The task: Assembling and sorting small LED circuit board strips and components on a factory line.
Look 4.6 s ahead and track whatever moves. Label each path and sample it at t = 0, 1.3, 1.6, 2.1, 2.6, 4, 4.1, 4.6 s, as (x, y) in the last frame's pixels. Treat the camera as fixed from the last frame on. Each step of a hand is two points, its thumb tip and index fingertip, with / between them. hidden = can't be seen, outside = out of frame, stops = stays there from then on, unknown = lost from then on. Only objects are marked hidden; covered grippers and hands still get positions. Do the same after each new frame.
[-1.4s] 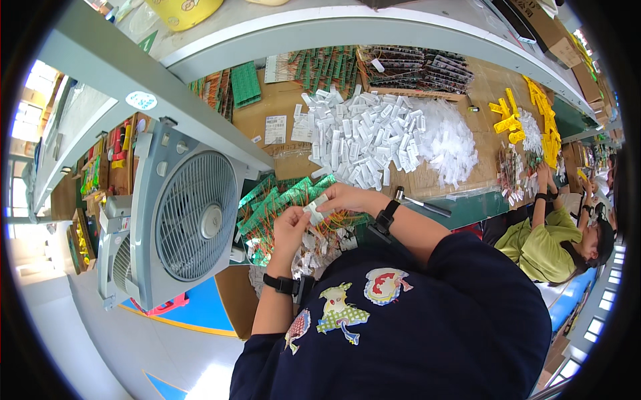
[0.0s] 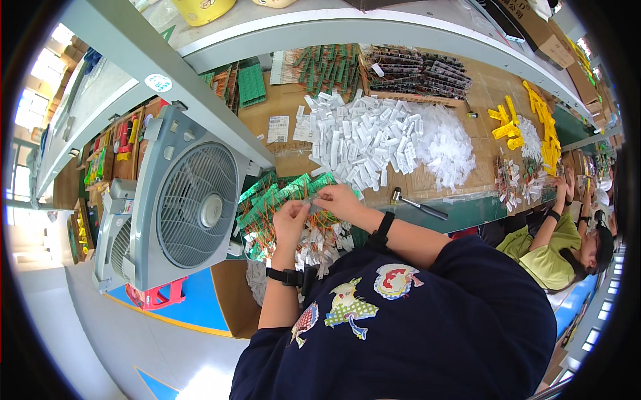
small white LED housing: (309, 203) (312, 207) (307, 212) (304, 209) (305, 215) hidden hidden hidden
left hand: (305, 206)/(303, 206) (310, 208)/(307, 204) (304, 212)/(302, 209) (299, 208)/(299, 208) (297, 215)/(298, 216) (368, 171)/(367, 172) (368, 155)/(367, 154) (346, 92)/(341, 93)
right hand: (316, 204)/(322, 201) (319, 205)/(321, 201) (312, 211)/(313, 211) (307, 208)/(311, 205) (306, 212)/(307, 211) (459, 196)/(456, 197) (464, 191)/(460, 192) (466, 121)/(462, 120)

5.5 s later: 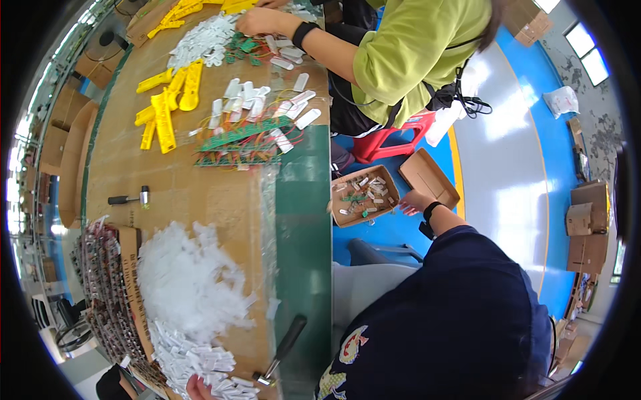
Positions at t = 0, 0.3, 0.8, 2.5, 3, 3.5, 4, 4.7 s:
shallow cardboard tray: (364, 196) (364, 196) (364, 196) (355, 208) (410, 175) (432, 200) (342, 337) (281, 353)
small bunch of wired circuit strips: (365, 193) (365, 193) (365, 193) (357, 208) (410, 174) (428, 199) (328, 339) (273, 380)
white oblong plastic cover: (344, 212) (344, 212) (344, 212) (328, 216) (370, 189) (386, 246) (318, 376) (313, 392)
left hand: (207, 385)/(190, 378) outside outside outside (289, 398)/(283, 394) (281, 345)/(269, 345) (258, 393)/(255, 370) (225, 356)/(219, 355)
right hand: (397, 200)/(396, 205) (390, 211)/(389, 214) (396, 199)/(403, 190) (388, 209)/(388, 210) (461, 166)/(460, 166) (506, 170)/(498, 167) (412, 208)/(393, 210) (303, 339)/(257, 336)

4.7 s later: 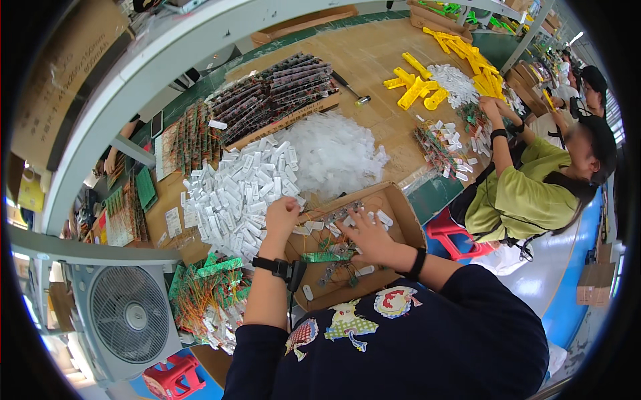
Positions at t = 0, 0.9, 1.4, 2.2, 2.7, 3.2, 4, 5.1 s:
small bunch of wired circuit strips: (338, 243) (346, 256) (346, 259) (347, 263) (349, 267) (331, 210) (365, 255) (362, 262)
left hand: (299, 207)/(290, 203) (327, 251)/(320, 234) (332, 273)/(320, 254) (342, 276)/(334, 261) (344, 277)/(341, 263) (315, 220)/(312, 198) (353, 262)/(351, 250) (353, 270)/(346, 257)
right hand: (359, 249)/(347, 219) (369, 240)/(366, 223) (363, 257)/(369, 234) (363, 276)/(368, 251) (369, 276)/(368, 259) (356, 208)/(352, 194) (385, 259)/(392, 255) (380, 270)/(385, 262)

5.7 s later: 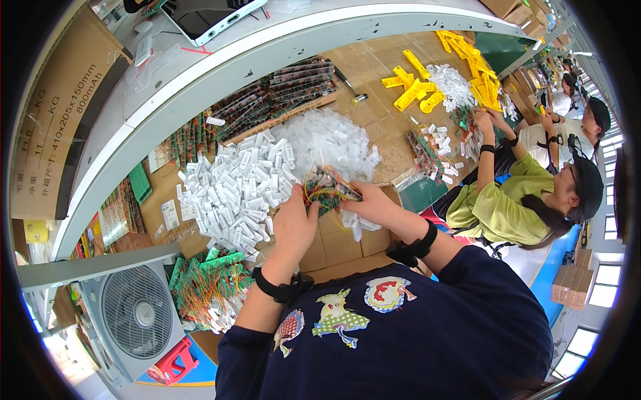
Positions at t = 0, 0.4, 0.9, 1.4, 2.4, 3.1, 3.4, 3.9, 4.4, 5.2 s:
small bunch of wired circuit strips: (333, 190) (334, 187) (357, 181) (366, 182) (284, 85) (259, 90) (270, 78) stops
white oblong plastic cover: (293, 265) (293, 265) (293, 265) (293, 265) (293, 265) (293, 265) (293, 265) (300, 264) (379, 188) (456, 170)
left hand: (317, 205)/(303, 191) (329, 210)/(313, 190) (367, 217)/(353, 185) (375, 226)/(371, 204) (221, 323)/(221, 317) (235, 310)/(236, 304) (240, 300)/(241, 296) (243, 290)/(245, 285) (251, 271)/(254, 269) (263, 265)/(263, 262)
right hand: (342, 206)/(344, 194) (338, 205)/(328, 192) (364, 189)/(343, 185) (382, 199)/(356, 187) (279, 65)/(277, 53) (261, 103)/(260, 92) (302, 255)/(298, 254) (305, 255)/(302, 252) (383, 197)/(386, 197) (451, 179)/(452, 182)

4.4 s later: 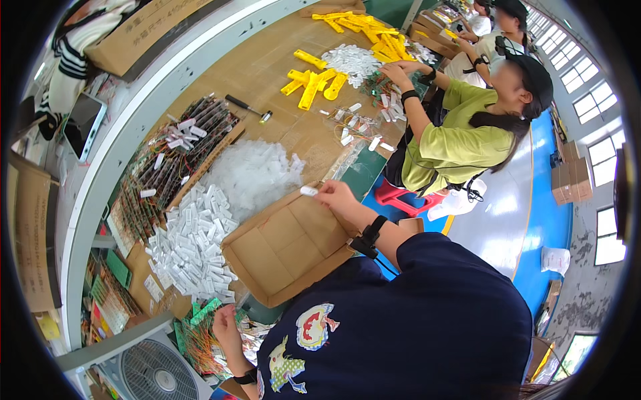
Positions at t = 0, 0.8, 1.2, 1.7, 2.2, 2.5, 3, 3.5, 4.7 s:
white oblong plastic cover: (309, 191) (376, 139) (388, 140) (395, 136) (388, 137) (386, 142) (389, 146) stops
left hand: (229, 310)/(232, 308) (242, 302)/(241, 299) (248, 297)/(249, 297) (246, 296)/(248, 296) (245, 296)/(246, 296) (245, 296)/(246, 296) (245, 299)/(247, 300) (250, 298)/(249, 301) (254, 292)/(248, 299)
right hand: (316, 197)/(320, 196) (377, 149)/(380, 151) (389, 150)/(392, 152) (395, 145)/(397, 147) (388, 146)/(389, 143) (386, 147)/(388, 145) (379, 149)/(380, 146) (379, 146)/(375, 146) (329, 203)/(332, 194)

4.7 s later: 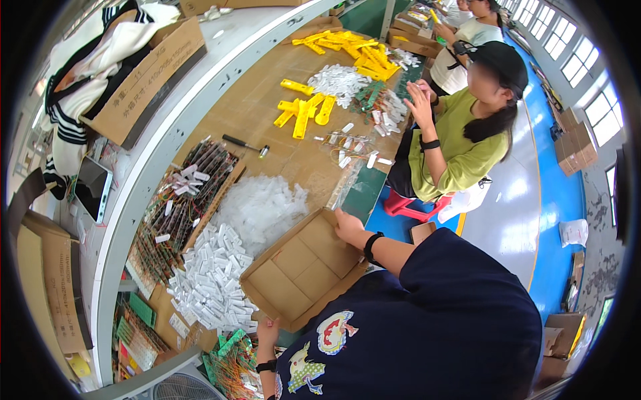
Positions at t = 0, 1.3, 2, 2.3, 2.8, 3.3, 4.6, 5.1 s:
shallow cardboard tray: (304, 269) (284, 253) stops
small bunch of wired circuit strips: (183, 185) (183, 185) hidden hidden hidden hidden (204, 187) hidden
stack of dark circuit board strips: (190, 194) (190, 194) hidden hidden hidden (209, 204) (210, 195) (210, 201)
left hand: (277, 318)/(272, 325) (169, 269)/(174, 268) (195, 274)/(195, 274) (200, 297)/(199, 298) (184, 272)/(183, 271) (171, 253)/(173, 249) (183, 228)/(187, 224) (173, 238)/(178, 235)
right hand: (338, 226)/(339, 216) (303, 172)/(304, 172) (253, 156)/(253, 158) (267, 163)/(266, 164) (228, 160)/(229, 160) (227, 162)/(229, 162) (230, 160)/(231, 161) (229, 156)/(228, 156)

